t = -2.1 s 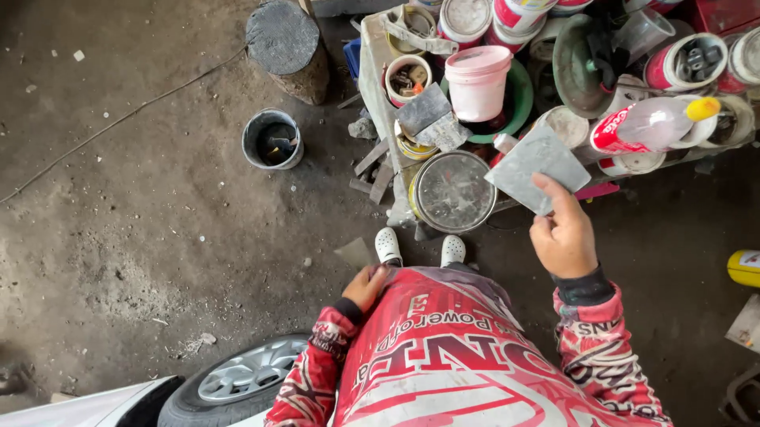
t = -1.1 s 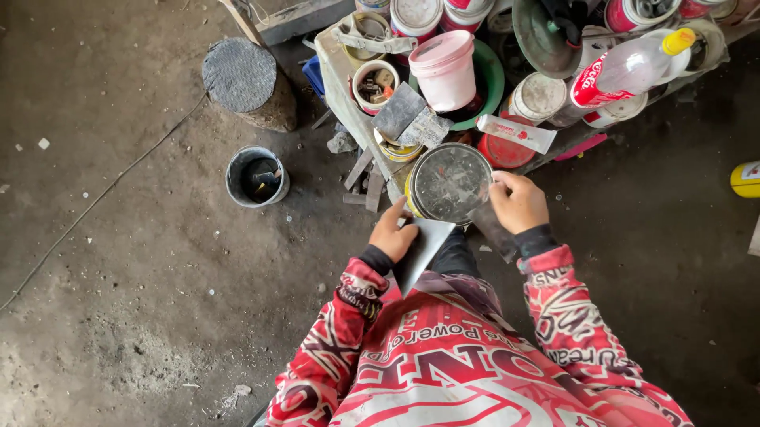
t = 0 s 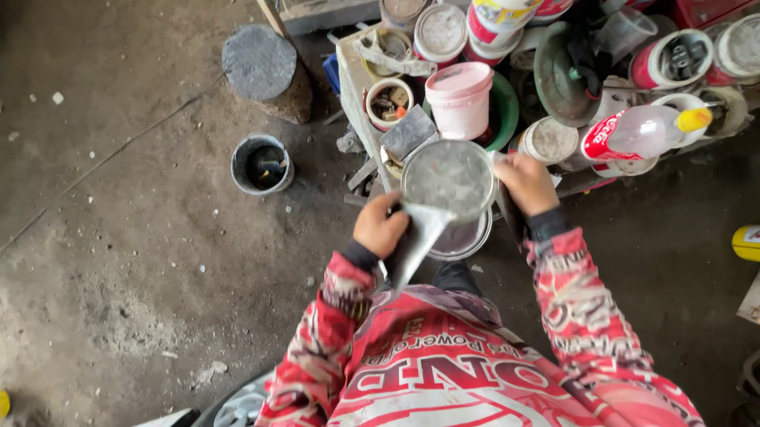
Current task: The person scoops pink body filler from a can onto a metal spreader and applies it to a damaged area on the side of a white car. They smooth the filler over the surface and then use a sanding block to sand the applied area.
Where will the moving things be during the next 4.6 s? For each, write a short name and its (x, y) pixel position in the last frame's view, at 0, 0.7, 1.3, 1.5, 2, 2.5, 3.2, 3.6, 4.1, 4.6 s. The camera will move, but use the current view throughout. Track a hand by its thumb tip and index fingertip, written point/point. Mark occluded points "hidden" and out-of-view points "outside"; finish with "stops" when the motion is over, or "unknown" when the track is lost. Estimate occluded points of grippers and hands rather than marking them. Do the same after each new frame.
metal spreader used as a mixing plate: (414, 241) (371, 218) (369, 266) (383, 265) (393, 260) (364, 206) (443, 202) (425, 220) (413, 225) (408, 218)
rectangular metal spreader: (512, 213) (525, 259) (444, 213) (436, 211) (421, 209) (459, 225) (467, 235) (467, 226) (458, 231) (462, 245)
round metal filler can lid: (448, 180) (414, 171) stops
left hand: (402, 215)/(400, 194) (360, 202)/(365, 196) (371, 239)/(389, 233) (381, 247)/(400, 241) (385, 243)/(395, 232) (344, 202)/(350, 185) (415, 181)/(429, 183) (399, 201)/(411, 184) (387, 206)/(401, 191) (378, 207)/(391, 187)
right hand: (497, 167)/(497, 175) (556, 217)/(531, 232) (451, 217)/(453, 204) (432, 197)/(428, 197) (432, 210)/(425, 204) (472, 237)/(468, 218) (484, 264)/(480, 253) (479, 248)/(469, 240) (468, 256)/(457, 238) (464, 259)/(459, 224)

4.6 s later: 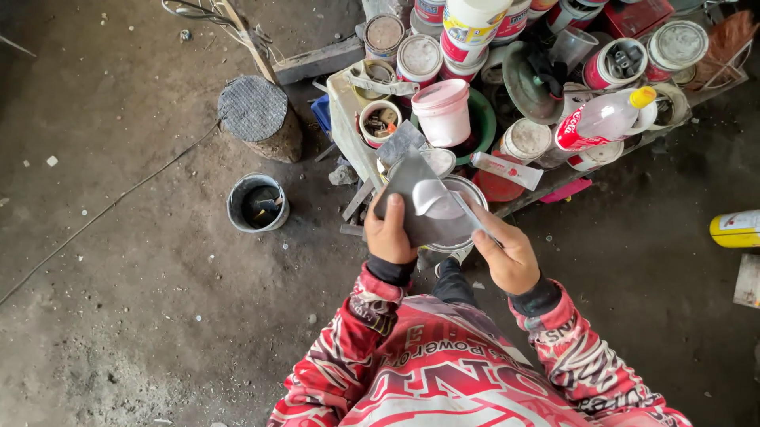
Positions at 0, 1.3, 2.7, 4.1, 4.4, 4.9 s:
metal spreader used as a mixing plate: (422, 204) (422, 204) (374, 229) (417, 240) stops
rectangular metal spreader: (475, 218) (482, 192) (370, 166) (415, 180) stops
white and red hardener tube: (508, 171) (508, 171) (490, 174) (470, 202) stops
left hand: (395, 195)/(404, 179) (390, 188)/(401, 175) (347, 220)/(353, 215) (401, 215)/(410, 215) (403, 215)/(412, 213) (407, 219)/(413, 208)
right hand: (478, 232)/(470, 200) (479, 222)/(472, 192) (474, 183)/(484, 158) (459, 212)/(460, 192) (459, 216)/(460, 198) (457, 216)/(461, 200)

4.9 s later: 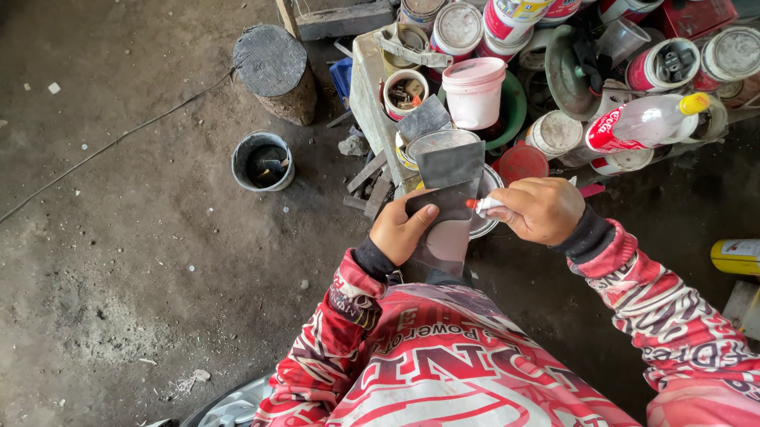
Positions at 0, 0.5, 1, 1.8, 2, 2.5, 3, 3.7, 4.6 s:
metal spreader used as a mixing plate: (441, 229) (397, 214) (375, 217) (384, 208) (397, 211) (440, 217) (443, 182) (388, 190) (314, 202)
rectangular metal spreader: (451, 165) (388, 158) (358, 167) (372, 160) (395, 156) (486, 158) (481, 187) (455, 192) (335, 208)
round metal filler can lid: (444, 142) (444, 142) (441, 159) (463, 197) (466, 213) stops
white and red hardener tube: (503, 204) (519, 175) (460, 179) (469, 217) (453, 190) hidden hidden hidden hidden
left hand: (435, 209)/(441, 197) (379, 203)/(385, 193) (350, 206)/(358, 199) (359, 198)/(367, 192) (373, 193)/(382, 189) (421, 195)/(434, 190) (437, 192)/(441, 169) (357, 184)/(367, 170) (307, 212)/(298, 206)
right hand: (490, 213)/(496, 196) (498, 152)/(500, 143) (464, 184)/(454, 169) (469, 243)/(460, 209) (445, 205)/(457, 176) (518, 168)/(497, 156) (462, 225)/(457, 196) (459, 230)/(446, 204) (365, 225)/(338, 217)

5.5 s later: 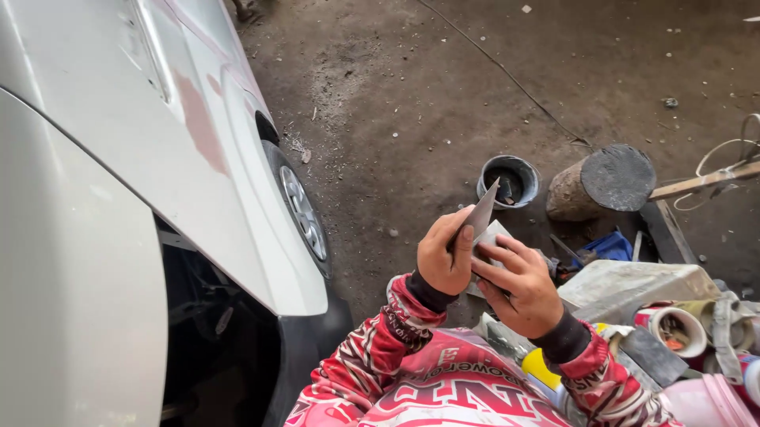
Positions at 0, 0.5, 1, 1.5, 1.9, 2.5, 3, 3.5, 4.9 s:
metal spreader used as a mixing plate: (477, 216) (427, 192) (432, 174) (447, 136) (449, 87) outside outside outside outside
rectangular metal spreader: (492, 243) (494, 200) (480, 170) (479, 125) (504, 63) outside outside outside outside
left hand: (465, 224)/(469, 206) (403, 182)/(413, 176) (419, 168)/(412, 163) (431, 129)/(426, 125) (422, 78)/(430, 71) outside outside outside outside
right hand: (484, 282)/(475, 261) (489, 234)/(479, 211) (472, 210)/(461, 188) (480, 159)/(465, 135) (501, 92)/(490, 67) (469, 5)/outside outside outside outside

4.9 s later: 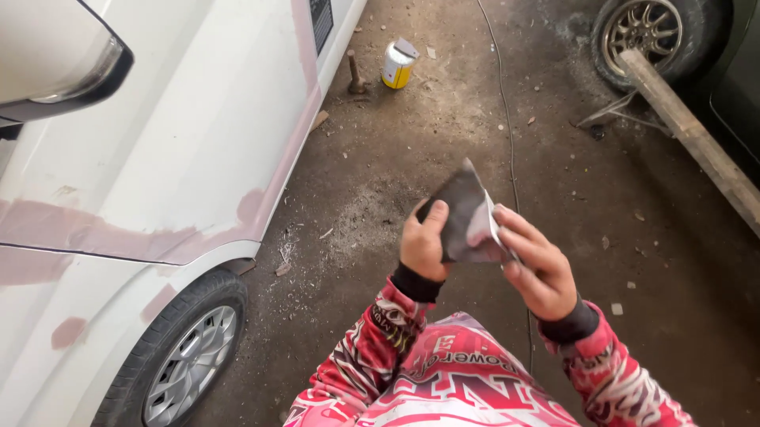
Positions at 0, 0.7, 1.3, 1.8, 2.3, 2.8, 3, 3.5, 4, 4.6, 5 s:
metal spreader used as a mixing plate: (463, 217) (441, 209) (447, 215) (454, 197) (430, 190) (418, 182) (420, 186) (426, 196) (439, 191) (439, 190) (424, 191)
rectangular metal spreader: (499, 229) (489, 220) (478, 225) (479, 211) (467, 198) (477, 189) (475, 198) (466, 206) (488, 181) (474, 197) (474, 209)
left hand: (443, 201)/(454, 195) (427, 203)/(430, 192) (430, 204)/(439, 195) (446, 211)/(446, 192) (407, 178)/(419, 170) (402, 180)/(400, 168) (404, 180)/(405, 167) (411, 189)/(413, 178) (416, 188)/(421, 177) (417, 179)/(427, 169) (410, 192)/(413, 181)
right hand: (508, 271)/(498, 236) (478, 261)/(464, 239) (484, 253)/(472, 222) (471, 248)/(463, 224) (482, 234)/(468, 204) (464, 232)/(455, 205) (459, 240)/(448, 219) (463, 246)/(451, 218) (482, 216)/(480, 183) (486, 237)/(476, 206) (464, 250)/(453, 224)

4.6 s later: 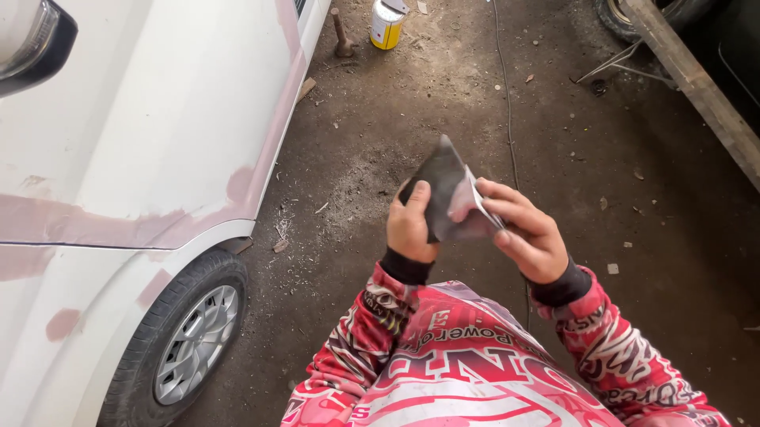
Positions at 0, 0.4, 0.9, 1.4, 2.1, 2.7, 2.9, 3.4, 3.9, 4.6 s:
metal spreader used as a mixing plate: (446, 193) (432, 195) (438, 201) (439, 204) (463, 187) (447, 177) (449, 172) (454, 178) (466, 169) (440, 168)
rectangular metal spreader: (483, 202) (483, 213) (481, 215) (474, 216) (483, 212) (523, 178) (510, 188) (499, 186) (495, 176) (520, 160)
left hand: (424, 183)/(434, 172) (417, 195)/(420, 184) (427, 200)/(429, 188) (427, 200)/(424, 190) (454, 197)/(455, 176) (420, 165)/(429, 156) (434, 168)/(432, 155) (437, 172)/(438, 154) (458, 188)/(458, 166) (415, 158)/(423, 147)
right hand: (497, 243)/(486, 212) (474, 256)/(462, 229) (473, 257)/(459, 230) (475, 254)/(462, 232) (478, 253)/(466, 228) (515, 216)/(511, 186) (493, 233)/(484, 209) (494, 230)/(488, 200) (488, 219)/(480, 192) (519, 202)/(508, 178)

